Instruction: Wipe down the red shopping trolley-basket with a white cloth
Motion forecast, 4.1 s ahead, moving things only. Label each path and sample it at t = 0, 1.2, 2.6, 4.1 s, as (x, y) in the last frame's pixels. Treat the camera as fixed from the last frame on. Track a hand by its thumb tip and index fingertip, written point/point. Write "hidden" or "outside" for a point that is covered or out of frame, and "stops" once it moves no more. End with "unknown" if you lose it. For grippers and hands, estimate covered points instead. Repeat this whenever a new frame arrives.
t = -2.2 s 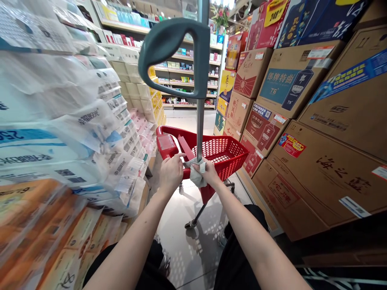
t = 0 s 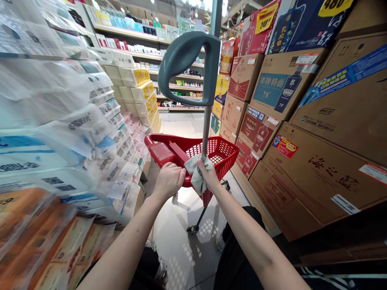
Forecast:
white cloth: (197, 172) (197, 176) (208, 173) (198, 143)
right hand: (198, 162)/(196, 161) (201, 162)/(200, 158) (215, 169)/(209, 164) (203, 135)/(203, 132)

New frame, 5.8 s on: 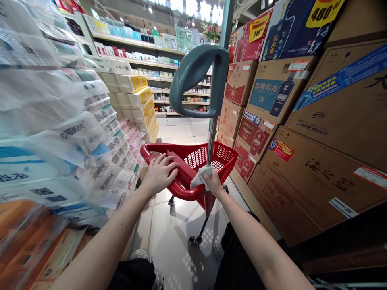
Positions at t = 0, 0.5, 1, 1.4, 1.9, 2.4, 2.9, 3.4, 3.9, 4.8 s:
red shopping trolley-basket: (192, 165) (191, 165) (187, 163) (180, 164) (179, 165) (181, 165) (183, 165) (185, 165) (188, 163) (189, 162)
white cloth: (201, 177) (203, 176) (206, 172) (206, 157) (203, 167) (205, 169) (206, 169) (210, 177) (209, 175) (202, 177)
left hand: (176, 170)/(180, 167) (178, 166)/(178, 167) (179, 165)/(177, 168) (177, 167)/(176, 169) (177, 169)/(175, 170) (177, 168)/(176, 171) (178, 169)/(179, 171) (180, 166)/(181, 169) (185, 163)/(185, 167) (188, 162)/(187, 163)
right hand: (201, 173)/(201, 179) (204, 172)/(205, 177) (211, 171)/(209, 168) (211, 152)/(210, 147) (210, 160)/(208, 157) (210, 165)/(208, 160) (212, 167)/(209, 163) (210, 189)/(208, 180) (211, 188)/(206, 177) (199, 179)/(198, 170)

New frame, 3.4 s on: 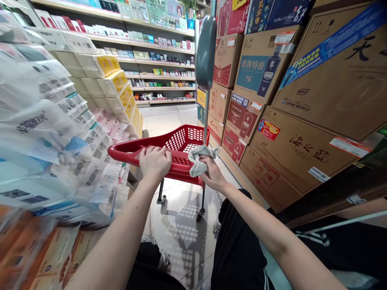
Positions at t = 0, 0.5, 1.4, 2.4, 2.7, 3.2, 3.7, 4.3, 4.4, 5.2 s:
white cloth: (200, 160) (199, 158) (192, 161) (187, 163) (190, 166) (195, 163) (192, 158) (196, 167) (198, 167) (191, 160)
left hand: (168, 152)/(169, 156) (173, 149)/(174, 153) (176, 147)/(175, 149) (173, 153)/(172, 153) (174, 152)/(174, 152) (175, 152)/(176, 151) (177, 152)/(176, 152) (175, 154)/(176, 151) (168, 153)/(168, 152) (172, 155)/(168, 155)
right hand: (201, 171)/(198, 162) (202, 170)/(196, 160) (190, 163)/(187, 155) (182, 167)/(187, 159) (184, 158)/(190, 160) (199, 164)/(194, 157) (193, 158)/(197, 159) (191, 158)/(197, 160) (195, 157)/(200, 160) (191, 153)/(194, 156)

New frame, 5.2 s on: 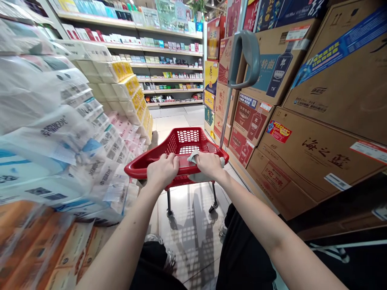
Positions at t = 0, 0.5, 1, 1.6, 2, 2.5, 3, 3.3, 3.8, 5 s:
white cloth: (197, 164) (192, 159) (190, 166) (189, 162) (191, 164) (196, 162) (208, 160) (198, 160) (195, 162) (188, 160)
left hand: (178, 157)/(174, 158) (180, 158)/(176, 158) (171, 159)/(169, 156) (164, 162)/(163, 163) (163, 163)/(160, 172) (165, 161)/(162, 167) (167, 160)/(163, 167) (168, 160)/(164, 166) (167, 162)/(162, 170) (162, 164)/(158, 174)
right hand: (197, 156)/(199, 159) (192, 159)/(190, 151) (193, 166)/(184, 155) (189, 158)/(187, 158) (195, 163)/(185, 155) (191, 172)/(180, 163) (204, 167)/(199, 155) (190, 168)/(180, 160) (199, 167)/(191, 164) (186, 163)/(183, 155)

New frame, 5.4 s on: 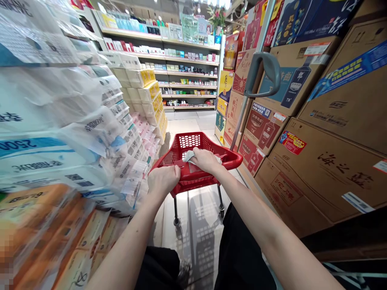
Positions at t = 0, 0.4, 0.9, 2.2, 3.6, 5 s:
red shopping trolley-basket: (192, 160) (190, 161) (187, 162) (183, 160) (187, 160) (174, 168)
white cloth: (192, 157) (197, 165) (189, 164) (189, 157) (190, 153) (181, 174)
left hand: (177, 166)/(172, 174) (171, 167)/(167, 173) (167, 168)/(163, 175) (166, 165)/(163, 173) (169, 166)/(165, 174) (154, 175)/(151, 183)
right hand: (189, 156)/(194, 155) (188, 171)/(185, 164) (182, 167)/(182, 162) (186, 154)/(190, 160) (190, 150)/(187, 153) (171, 178)/(165, 168)

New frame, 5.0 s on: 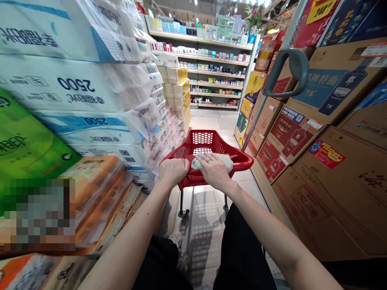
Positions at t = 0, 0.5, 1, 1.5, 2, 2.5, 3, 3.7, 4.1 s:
red shopping trolley-basket: (203, 157) (203, 156) (207, 154) (211, 153) (212, 151) (211, 151) (210, 151) (216, 152) (219, 152)
white cloth: (210, 163) (204, 159) (216, 158) (215, 158) (219, 159) (215, 157) (209, 157) (208, 159) (213, 160)
left hand: (187, 160)/(182, 167) (186, 159)/(180, 166) (191, 157)/(184, 165) (194, 156)/(187, 162) (195, 155)/(188, 161) (197, 154)/(190, 160) (197, 154)/(191, 161) (197, 150)/(196, 146) (203, 159)/(202, 157)
right hand: (202, 165)/(197, 155) (199, 161)/(195, 156) (215, 158)/(212, 150) (210, 158)/(207, 149) (212, 167)/(206, 153) (212, 166)/(213, 147) (209, 156)/(209, 148) (204, 157)/(204, 149) (212, 161)/(214, 149)

